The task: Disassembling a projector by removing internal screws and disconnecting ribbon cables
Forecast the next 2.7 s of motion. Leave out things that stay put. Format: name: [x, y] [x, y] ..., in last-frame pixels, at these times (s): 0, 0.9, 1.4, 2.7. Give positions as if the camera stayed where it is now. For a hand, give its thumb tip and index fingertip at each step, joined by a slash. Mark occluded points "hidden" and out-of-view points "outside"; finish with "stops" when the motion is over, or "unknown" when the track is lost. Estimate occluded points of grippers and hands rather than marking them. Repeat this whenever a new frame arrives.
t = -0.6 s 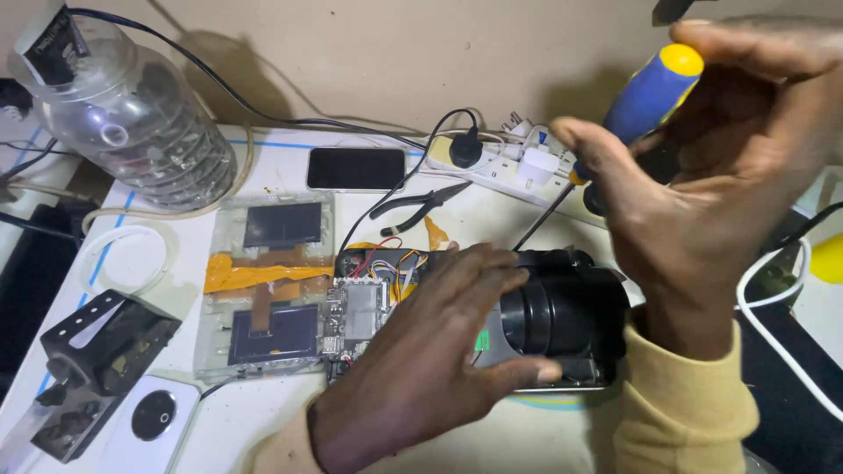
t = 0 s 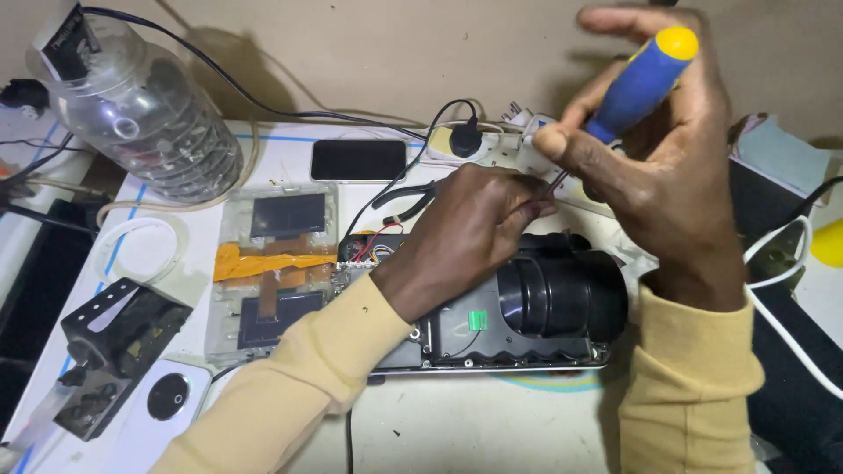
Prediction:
blue and yellow screwdriver: [610, 122] [604, 111] [611, 105] [601, 90]
right hand: [534, 140]/[580, 49] [537, 121]/[663, 16] [550, 91]/[667, 40] [552, 71]/[647, 54]

